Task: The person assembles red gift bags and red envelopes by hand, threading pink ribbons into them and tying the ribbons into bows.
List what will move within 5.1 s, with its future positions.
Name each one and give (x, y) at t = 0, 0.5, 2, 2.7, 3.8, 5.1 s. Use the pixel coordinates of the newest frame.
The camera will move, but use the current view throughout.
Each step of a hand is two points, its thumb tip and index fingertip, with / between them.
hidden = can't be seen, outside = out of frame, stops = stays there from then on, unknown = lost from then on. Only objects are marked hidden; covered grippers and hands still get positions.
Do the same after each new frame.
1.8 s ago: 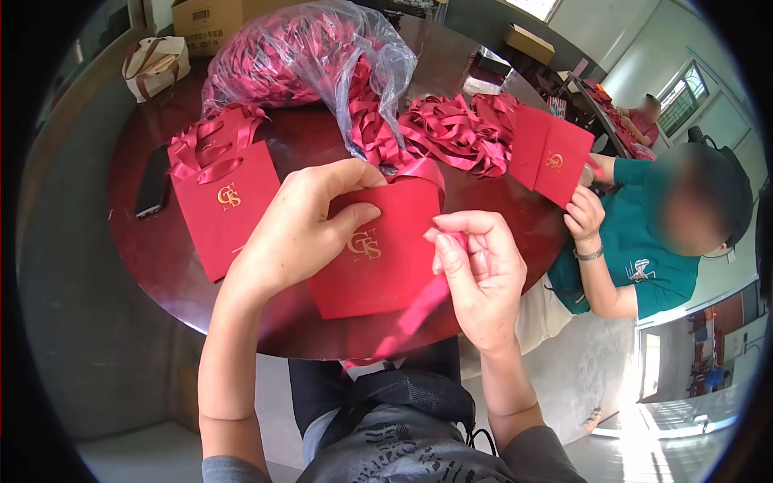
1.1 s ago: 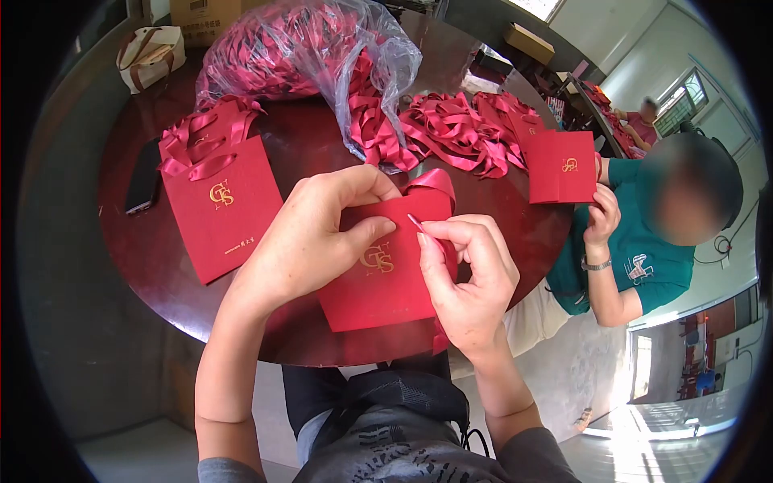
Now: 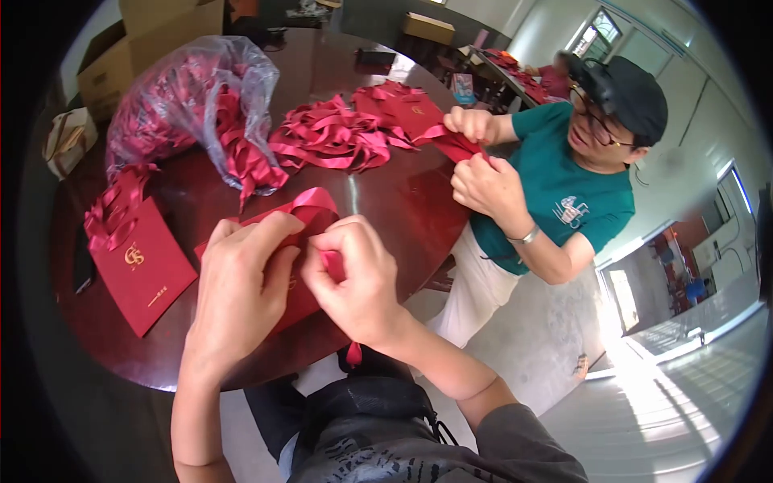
red gift bag with gold logo: (294, 272) (306, 274) (309, 303) (274, 325) (281, 326) (270, 319)
pink satin ribbon: (331, 261) (328, 263) (356, 322) (336, 301) (316, 295) (280, 270)
left hand: (284, 249)/(295, 231) (291, 243)/(297, 233) (292, 249)/(296, 239) (281, 256)/(279, 234) (250, 275)/(248, 270) (219, 317)/(229, 291)
right hand: (315, 246)/(321, 239) (319, 253)/(326, 246) (320, 255)/(319, 230) (296, 264)/(301, 255) (302, 272)/(311, 266) (302, 289)/(287, 277)

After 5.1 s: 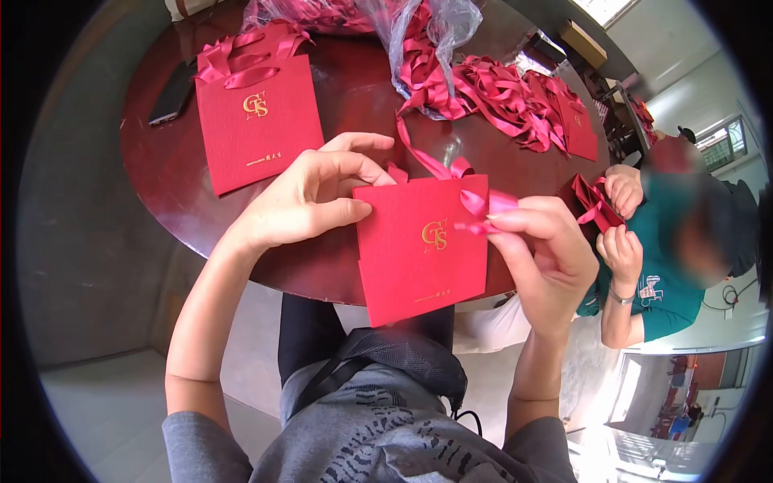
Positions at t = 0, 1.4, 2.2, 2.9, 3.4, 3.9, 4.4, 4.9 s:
red gift bag with gold logo: (423, 248) (422, 245) (505, 203) (507, 212) (491, 209) (486, 211) (477, 244) (464, 243)
pink satin ribbon: (483, 205) (464, 243) (492, 241) (498, 236) (501, 233) (503, 214) (497, 215) (482, 223)
left hand: (357, 217)/(388, 194) (396, 205)/(405, 193) (445, 194)/(459, 188) (450, 190)/(467, 188) (445, 190)/(464, 180) (446, 191)/(460, 175) (457, 198)/(468, 193) (440, 201)/(454, 196)
right hand: (491, 236)/(497, 218) (444, 227)/(457, 219) (466, 219)/(490, 214) (474, 214)/(492, 209) (476, 212)/(490, 204) (478, 206)/(497, 188) (475, 217)/(496, 202) (468, 225)/(484, 212)

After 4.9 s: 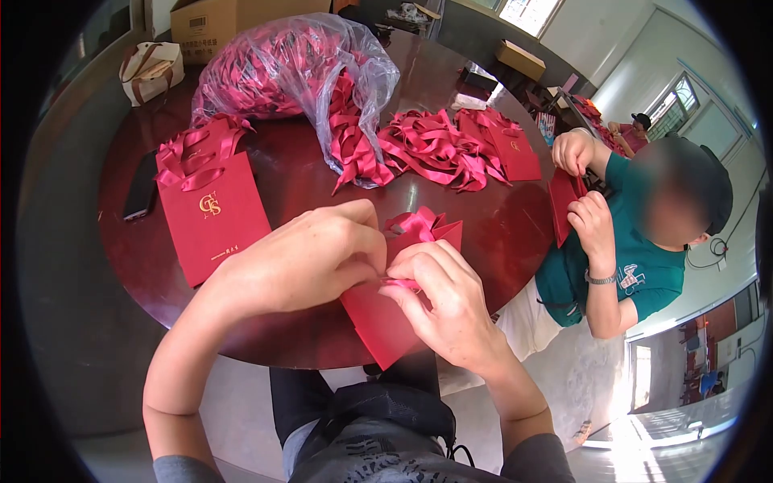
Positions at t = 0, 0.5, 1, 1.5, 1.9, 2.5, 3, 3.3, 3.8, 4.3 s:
red gift bag with gold logo: (389, 304) (393, 313) (386, 311) (368, 298) (369, 300) (368, 305) (370, 313) (370, 312) (370, 309) (384, 309)
pink satin ribbon: (402, 284) (373, 280) (389, 266) (374, 257) (379, 264) (378, 266) (377, 267) (375, 267) (379, 276) (384, 277)
left hand: (361, 274)/(373, 266) (345, 248)/(348, 242) (337, 215)/(324, 204) (347, 249)/(345, 239) (352, 259)/(347, 250) (348, 261)/(345, 253) (350, 271)/(352, 252) unknown
right hand: (392, 287)/(400, 275) (384, 303)/(394, 284) (395, 278)/(398, 265) (463, 225)/(440, 249) (415, 253)/(399, 249) (408, 277)/(411, 262) (409, 272)/(412, 268) (421, 270)/(425, 257) (438, 245)/(444, 237) (428, 251)/(427, 243)

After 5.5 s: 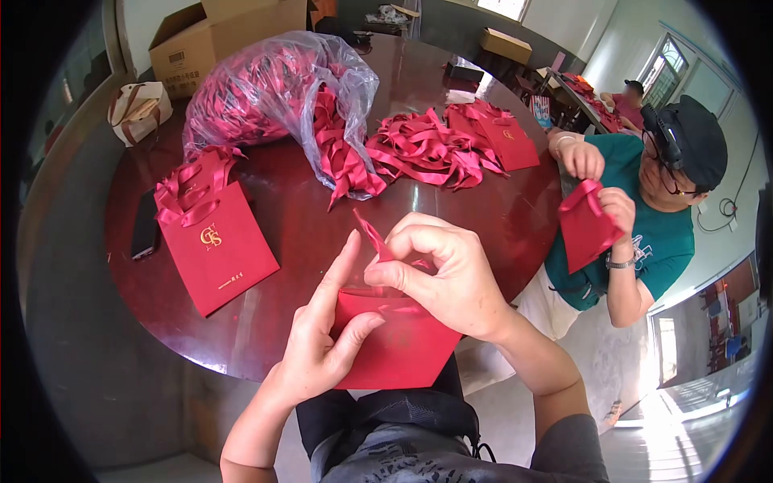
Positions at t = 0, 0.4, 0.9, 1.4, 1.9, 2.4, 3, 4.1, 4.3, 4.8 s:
red gift bag with gold logo: (389, 338) (395, 336) (391, 315) (390, 303) (399, 326) (422, 334) (380, 325) (370, 312) (365, 319) (378, 317)
pink satin ribbon: (382, 254) (382, 269) (391, 274) (393, 292) (406, 312) (415, 309) (370, 284) (425, 283) (415, 271) (405, 251)
left hand: (377, 315)/(349, 232) (371, 304)/(345, 235) (371, 296)/(328, 226) (365, 299)/(317, 230) (378, 302)/(331, 225) (399, 319)/(339, 231) (349, 286)/(298, 224) (349, 330)/(288, 253) (342, 325)/(297, 224) (355, 264)/(313, 138)
right hand: (374, 272)/(385, 272) (378, 263)/(390, 256) (416, 278)/(426, 265) (411, 307)/(424, 291) (377, 284)/(373, 265) (368, 219)/(376, 219) (412, 293)/(407, 265) (434, 290)/(424, 279) (418, 294)/(414, 271) (410, 279)/(413, 225)

